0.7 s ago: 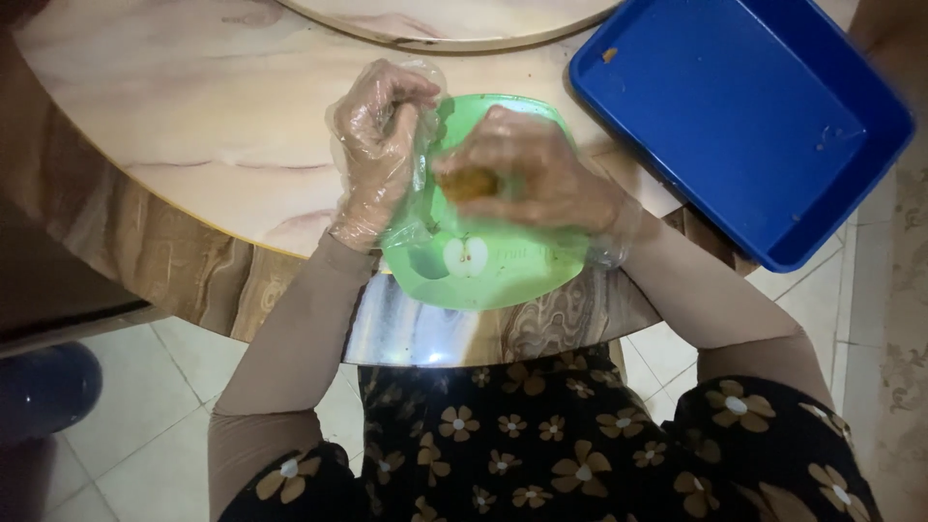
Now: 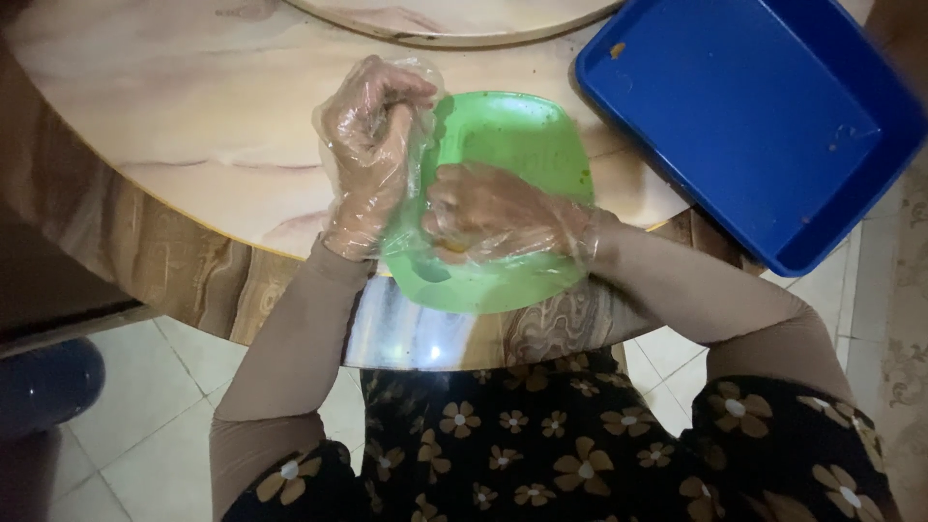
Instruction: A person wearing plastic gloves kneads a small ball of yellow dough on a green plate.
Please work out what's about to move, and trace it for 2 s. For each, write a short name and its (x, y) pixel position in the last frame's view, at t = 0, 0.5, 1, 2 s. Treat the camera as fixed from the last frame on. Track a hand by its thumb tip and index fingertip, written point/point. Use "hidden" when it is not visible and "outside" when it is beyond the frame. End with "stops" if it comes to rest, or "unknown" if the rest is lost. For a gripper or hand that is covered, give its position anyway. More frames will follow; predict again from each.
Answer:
small yellow dough ball: (455, 236) (478, 188) (489, 193) (467, 195)
right hand: (442, 190)/(421, 203) (458, 195)/(450, 185) (480, 183)/(470, 190) (446, 229)/(433, 191)

